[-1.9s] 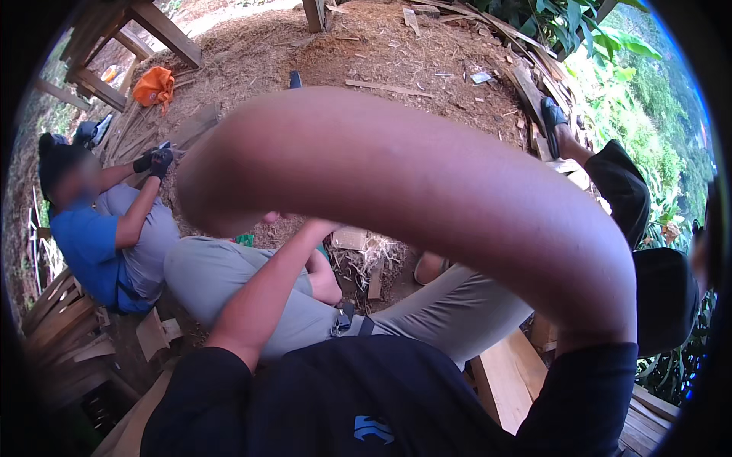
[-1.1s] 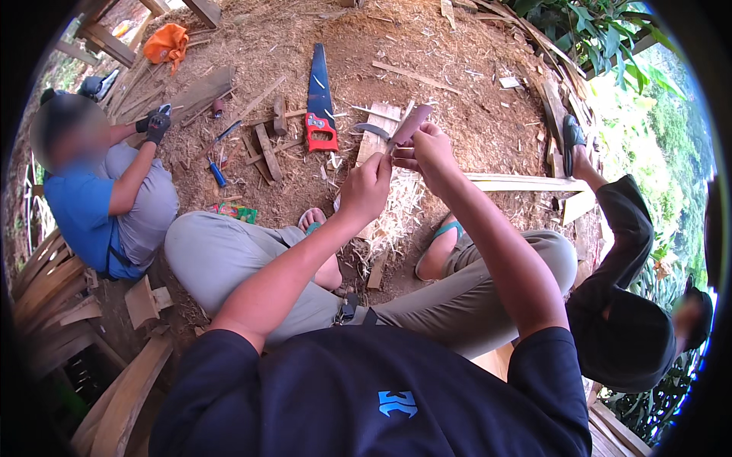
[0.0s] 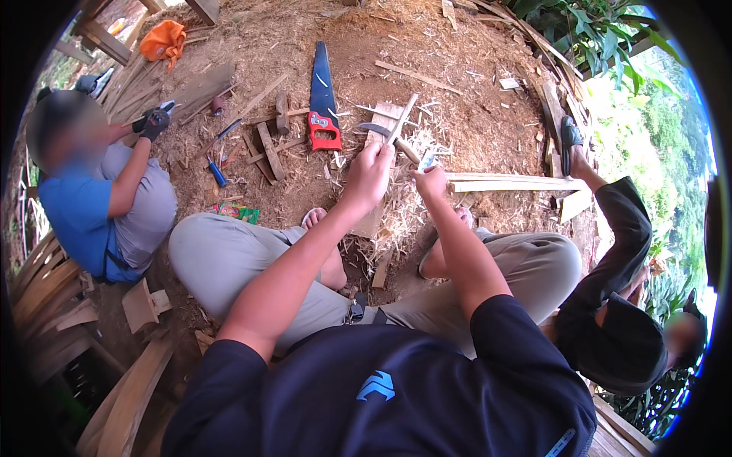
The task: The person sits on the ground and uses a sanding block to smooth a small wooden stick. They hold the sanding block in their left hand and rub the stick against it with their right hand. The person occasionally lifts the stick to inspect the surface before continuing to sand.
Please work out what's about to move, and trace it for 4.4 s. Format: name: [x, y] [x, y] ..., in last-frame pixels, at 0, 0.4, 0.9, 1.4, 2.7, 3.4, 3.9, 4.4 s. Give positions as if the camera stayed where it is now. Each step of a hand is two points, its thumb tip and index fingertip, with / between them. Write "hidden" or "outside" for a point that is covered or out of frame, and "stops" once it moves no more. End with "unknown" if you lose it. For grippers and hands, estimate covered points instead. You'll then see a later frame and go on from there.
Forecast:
small pale wooden stick: [401, 121] [388, 107] [395, 105] hidden [368, 118] [373, 115] [354, 116] [360, 130]
maroon sandpaper piece: [427, 160] [424, 124] [409, 103] [380, 119] [373, 125] [365, 128] [353, 117] [361, 135]
left hand: [387, 146]/[387, 161] [383, 137]/[394, 156] [392, 141]/[405, 157] [396, 147]/[410, 142] [363, 111]/[370, 105] [345, 105]/[362, 96] [317, 107]/[356, 98] [336, 110]/[361, 110]
right hand: [411, 174]/[426, 174] [430, 139]/[429, 131] [402, 141]/[407, 127] [401, 158]/[404, 133] [385, 142]/[390, 137] [394, 140]/[391, 149] [368, 144]/[369, 170] [378, 146]/[390, 168]

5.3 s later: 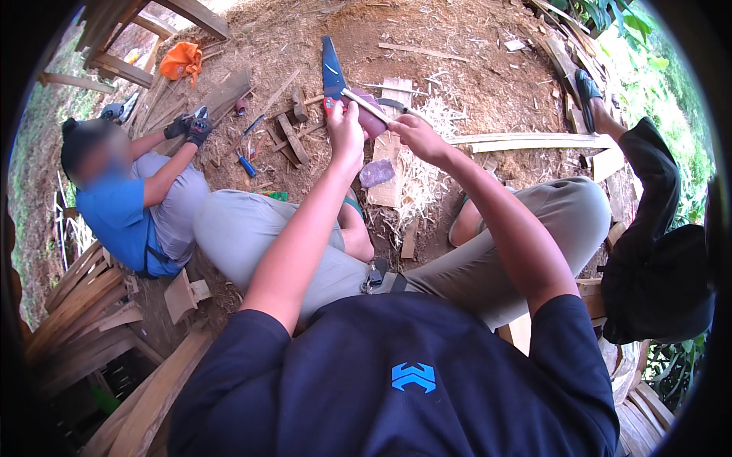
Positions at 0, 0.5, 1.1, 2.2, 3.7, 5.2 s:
small pale wooden stick: [368, 107] [387, 149] [474, 120] [397, 147] [408, 149] [396, 173]
maroon sandpaper piece: [366, 114] [347, 139] [381, 162] [380, 169] [386, 171] [387, 167]
worn pale purple sandpaper piece: [376, 174] [372, 176] [448, 99] [471, 105] stops
left hand: [349, 103]/[354, 101] [326, 132]/[327, 131] [358, 164]/[359, 162] [365, 163]/[362, 162] [361, 156]/[361, 151] [378, 165]/[385, 153]
right hand: [387, 125]/[390, 130] [378, 171]/[394, 176] [435, 130]/[437, 135] [389, 170]/[402, 173] [394, 175]/[408, 177] [406, 187]/[411, 198]

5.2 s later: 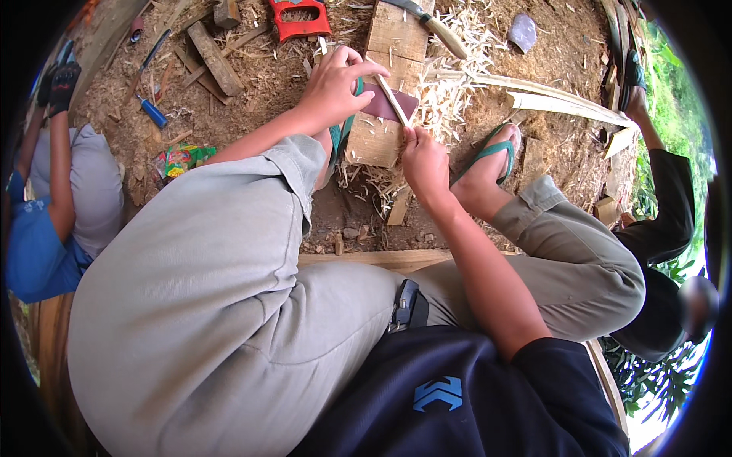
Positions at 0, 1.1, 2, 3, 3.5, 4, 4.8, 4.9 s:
small pale wooden stick: [393, 102] [390, 95] [385, 98] [390, 105] [388, 102] [393, 98] [401, 87] [402, 84]
left hand: [370, 93]/[384, 76] [369, 95]/[377, 76] [364, 93]/[369, 76] [373, 77]/[364, 69] [368, 73]/[357, 66] [373, 71]/[363, 66] [381, 75]/[371, 61] [374, 85]/[359, 71]

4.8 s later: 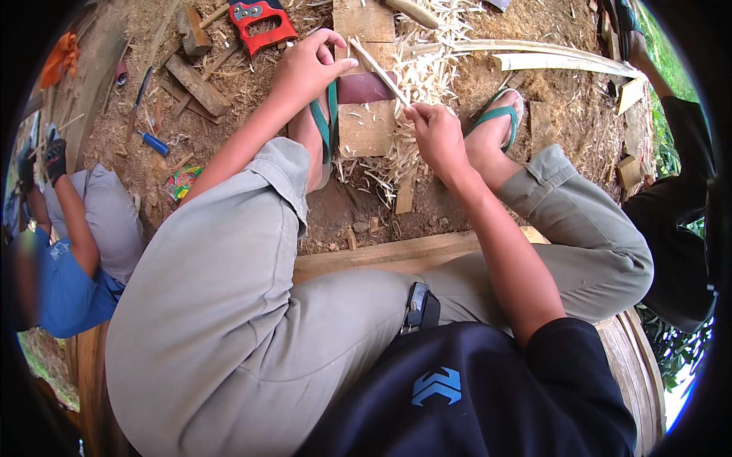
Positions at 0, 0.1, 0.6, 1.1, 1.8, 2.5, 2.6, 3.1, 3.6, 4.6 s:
small pale wooden stick: [381, 73] [380, 70] [393, 81] [386, 94] [377, 84] [380, 83] [387, 99] [384, 82] [393, 93] [385, 84]
left hand: [355, 66]/[343, 54] [350, 77]/[333, 67] [353, 92]/[355, 82] [344, 104]/[356, 98] [333, 113]/[351, 90] [328, 119]/[351, 92] [328, 117]/[351, 91] [330, 117]/[367, 102] stops
right hand: [410, 112]/[413, 114] [409, 109]/[409, 115] [416, 118]/[412, 122] [415, 118]/[420, 130] [404, 115]/[414, 122] [401, 119]/[414, 125] [407, 127]/[419, 131] [407, 118]/[417, 121] [411, 118]/[413, 131] [405, 110]/[408, 124]

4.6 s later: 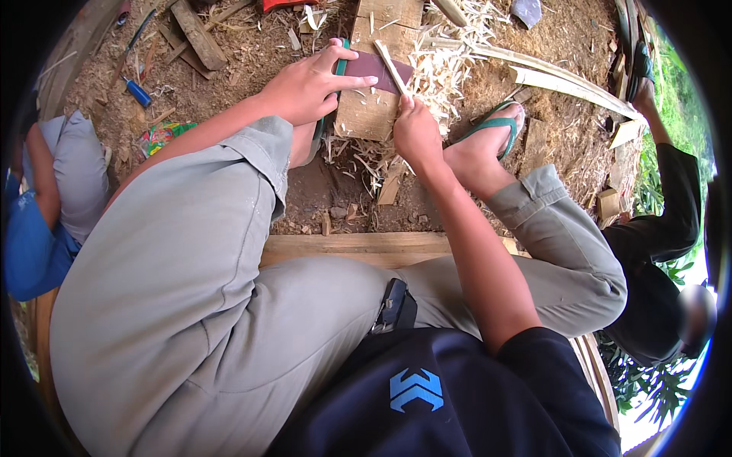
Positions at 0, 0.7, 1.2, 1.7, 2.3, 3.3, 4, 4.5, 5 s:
small pale wooden stick: [392, 70] [390, 81] [390, 79] [394, 92] [397, 91] [400, 89] [395, 78] [401, 92] [396, 101]
right hand: [407, 100]/[406, 115] [405, 108]/[403, 121] [408, 110]/[407, 122] [406, 116]/[404, 130] [409, 112]/[410, 138] [410, 112]/[407, 126] [413, 110]/[413, 119] [413, 122]/[414, 133] [407, 120]/[405, 136]

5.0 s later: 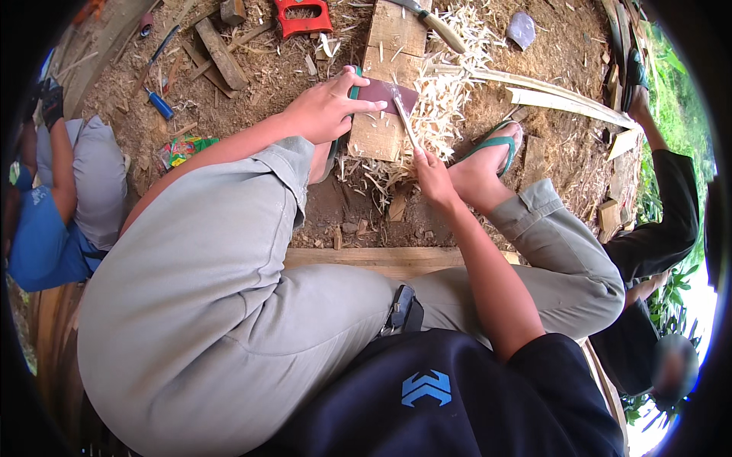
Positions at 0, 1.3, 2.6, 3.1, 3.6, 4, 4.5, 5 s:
small pale wooden stick: [406, 123] [411, 117] [414, 109] [412, 104] [412, 119] [408, 111] [410, 118] [412, 117]
right hand: [416, 141]/[414, 156] [422, 140]/[423, 145] [424, 132]/[425, 135] [426, 130]/[428, 139] [423, 136]/[426, 145] [420, 130]/[422, 138] [422, 138]/[423, 145] [424, 139]/[425, 148]

